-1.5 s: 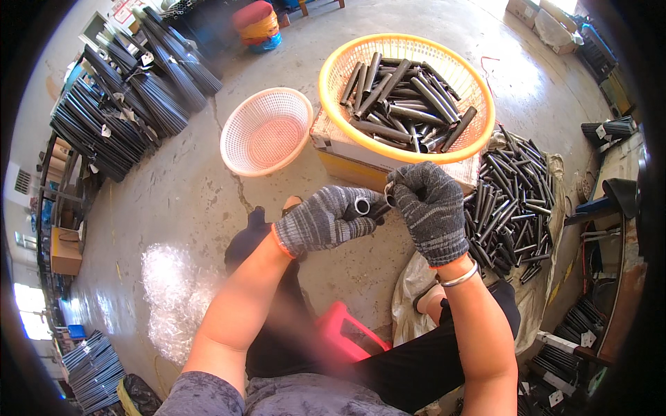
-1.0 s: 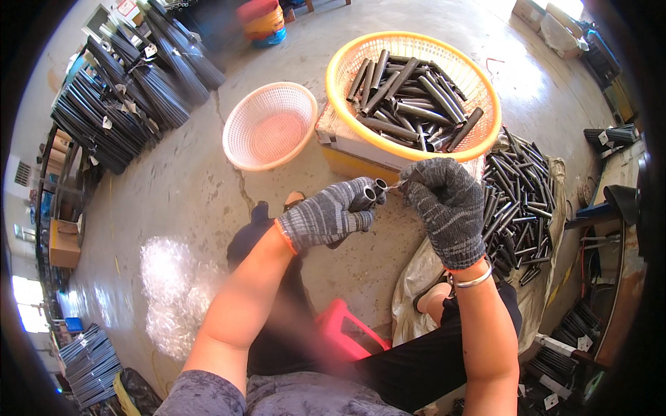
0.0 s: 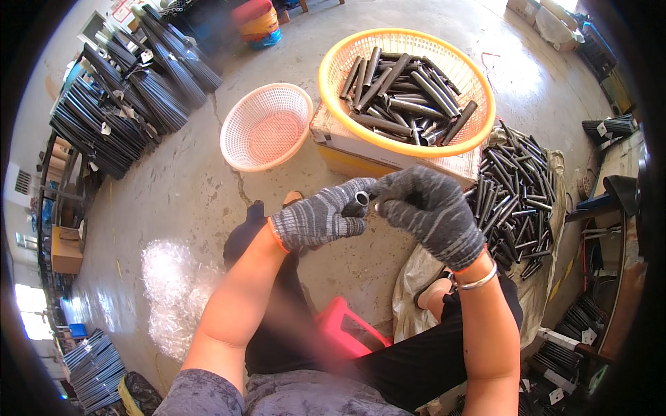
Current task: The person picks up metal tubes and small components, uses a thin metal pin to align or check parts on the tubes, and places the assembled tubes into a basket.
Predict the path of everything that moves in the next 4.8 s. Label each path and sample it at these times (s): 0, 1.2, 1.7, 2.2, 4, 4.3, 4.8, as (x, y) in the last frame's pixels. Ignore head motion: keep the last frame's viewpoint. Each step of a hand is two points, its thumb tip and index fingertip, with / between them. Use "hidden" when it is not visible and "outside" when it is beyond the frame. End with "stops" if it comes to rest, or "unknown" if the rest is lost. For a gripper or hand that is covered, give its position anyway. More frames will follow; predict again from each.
pair of black metal tubes: (356, 206) (356, 196) (347, 210) (338, 220) (335, 235) (333, 228) (319, 210)
small flat metal blade: (377, 206) hidden (374, 189) (422, 157) (382, 216) (408, 185) (426, 174)
left hand: (363, 227)/(379, 191) (367, 221)/(364, 171) (367, 219)/(372, 201) (363, 218)/(376, 196) (357, 248)/(377, 179) (357, 241)/(377, 201) (329, 204)/(342, 178)
right hand: (391, 202)/(391, 196) (380, 197)/(384, 193) (385, 195)/(390, 191) (425, 168)/(428, 166) (393, 224)/(395, 216) (417, 187)/(416, 175) (426, 180)/(429, 169)

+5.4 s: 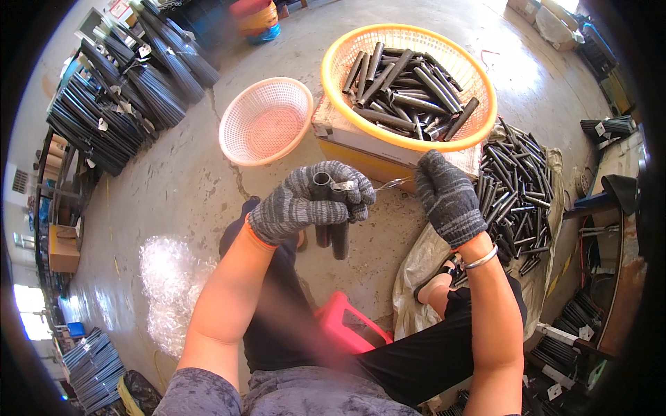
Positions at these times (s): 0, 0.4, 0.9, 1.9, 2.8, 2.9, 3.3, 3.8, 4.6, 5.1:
pair of black metal tubes: (330, 211) (330, 211) (333, 209) (436, 75) hidden hidden hidden hidden hidden hidden
small flat metal blade: (416, 177) (417, 174) (424, 169) (518, 136) (467, 174) (471, 174) (485, 158) (525, 177) hidden hidden
left hand: (344, 215)/(353, 192) (347, 224)/(360, 202) (350, 226)/(362, 208) (431, 64)/(423, 31) (386, 154)/(390, 143) (377, 165)/(379, 143) (333, 179)/(342, 152) (342, 190)/(355, 144) (352, 226)/(371, 186) (349, 234)/(363, 192)
right hand: (422, 172)/(425, 165) (424, 174)/(426, 168) (430, 163)/(434, 162) (513, 141)/(515, 140) (475, 165)/(452, 155) (481, 165)/(457, 155) (492, 156)/(488, 158) (525, 179)/(520, 174) (474, 265)/(481, 263) (468, 267)/(471, 270)

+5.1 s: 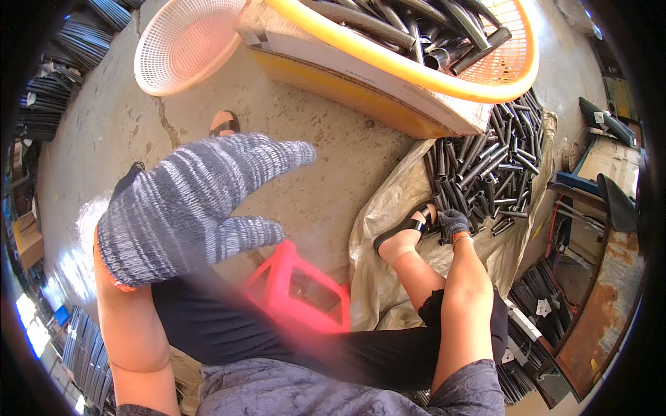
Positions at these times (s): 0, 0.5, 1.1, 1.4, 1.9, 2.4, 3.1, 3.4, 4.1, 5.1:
small flat metal blade: hidden hidden hidden hidden (427, 81) (432, 109) (368, 139) hidden hidden (541, 105)
pair of black metal tubes: hidden (430, 229) (438, 194) (346, 236) (309, 136) (286, 139) (299, 137) (297, 144) (317, 146) (290, 180)
left hand: (280, 238)/(306, 155) (291, 228)/(319, 143) (282, 201)/(299, 128) (307, 260)/(352, 181) (319, 195)/(318, 157) (326, 185)/(339, 129) (350, 176)/(324, 130) (351, 183)/(329, 137) (346, 174)/(350, 133) (327, 199)/(353, 160)
right hand: (439, 215)/(442, 217) (435, 226)/(437, 227) (443, 219)/(449, 215) (387, 266)/(390, 259) (465, 157)/(458, 124) (436, 152)/(431, 118) (369, 160)/(381, 143) (381, 156)/(385, 138) (382, 151)/(386, 132) (535, 109)/(540, 104)

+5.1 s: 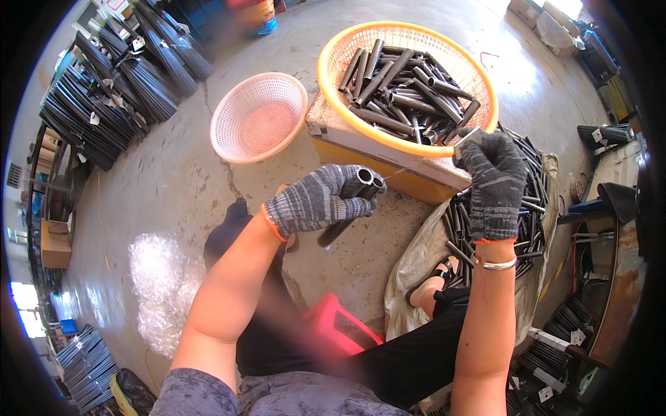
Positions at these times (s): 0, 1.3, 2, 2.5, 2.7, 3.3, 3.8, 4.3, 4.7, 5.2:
small flat metal blade: (468, 142) (391, 168) (424, 159) (402, 198) (382, 206) (413, 177) (417, 184) (385, 195) (411, 176) (437, 173)
pair of black metal tubes: (352, 203) (376, 176) (364, 196) (346, 203) (348, 215) (346, 216) (328, 205) (339, 210) (338, 220) (332, 214)
left hand: (371, 210)/(382, 193) (371, 190)/(365, 172) (373, 210)/(375, 194) (363, 208)/(363, 195) (369, 222)/(373, 206) (365, 223)/(381, 191) (353, 207)/(371, 169) (367, 211)/(383, 171) (372, 215)/(386, 174) (348, 228)/(372, 177)
right hand: (466, 146)/(467, 142) (388, 180)/(390, 177) (431, 158)/(438, 155) (405, 210)/(413, 197) (386, 224)/(391, 213) (418, 180)/(416, 175) (419, 189)/(417, 183) (388, 201)/(393, 197) (418, 176)/(422, 175) (438, 174)/(443, 179)

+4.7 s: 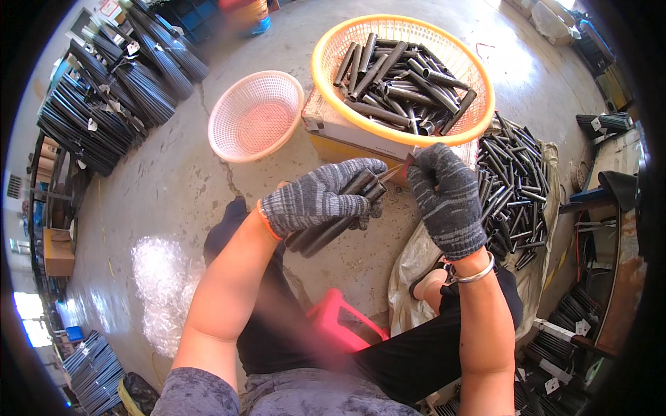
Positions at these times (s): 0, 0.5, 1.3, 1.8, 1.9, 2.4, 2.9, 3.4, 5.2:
small flat metal blade: (409, 166) (435, 163) (452, 141) (519, 146) (522, 141) (509, 145) (467, 170) (480, 162) (446, 175)
pair of black metal tubes: (337, 213) (329, 207) (350, 231) (326, 206) (323, 195) (399, 77) hidden hidden hidden
left hand: (370, 206)/(383, 165) (346, 220)/(368, 169) (378, 243)/(390, 229) (346, 223)/(358, 209) (342, 203)/(353, 185) (378, 61)/(383, 16) (417, 158)/(437, 136) (338, 163)/(349, 150) (359, 181)/(369, 145)
right hand: (416, 166)/(420, 165) (436, 164)/(442, 169) (456, 144)/(457, 140) (523, 147)/(528, 147) (522, 147)/(529, 144) (514, 149)/(512, 142) (477, 167)/(461, 153) (492, 154)/(477, 153) (456, 175)/(442, 155)

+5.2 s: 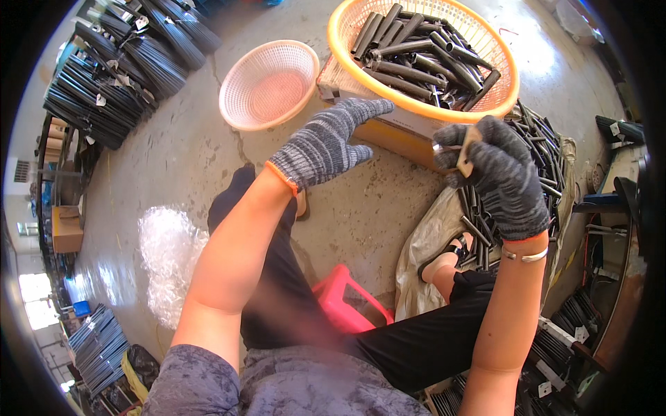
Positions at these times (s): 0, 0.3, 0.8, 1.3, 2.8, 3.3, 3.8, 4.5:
small flat metal blade: (468, 151) (437, 192) (527, 143) (523, 194) hidden hidden hidden hidden
pair of black metal tubes: hidden hidden hidden hidden (478, 239) (463, 237) (450, 198) (408, 117)
left hand: (374, 151)/(386, 114) (387, 187)/(409, 130) (365, 168)/(379, 145) (367, 184)/(387, 155) (355, 180)/(367, 147) (361, 181)/(368, 154) (390, 161)/(392, 159) (390, 136)/(393, 124)
right hand: (480, 152)/(465, 129) (442, 192)/(421, 169) (531, 153)/(531, 142) (513, 200)/(514, 197) (477, 231)/(480, 228) (456, 250)/(459, 246) (403, 269)/(405, 265) (425, 191)/(423, 176)

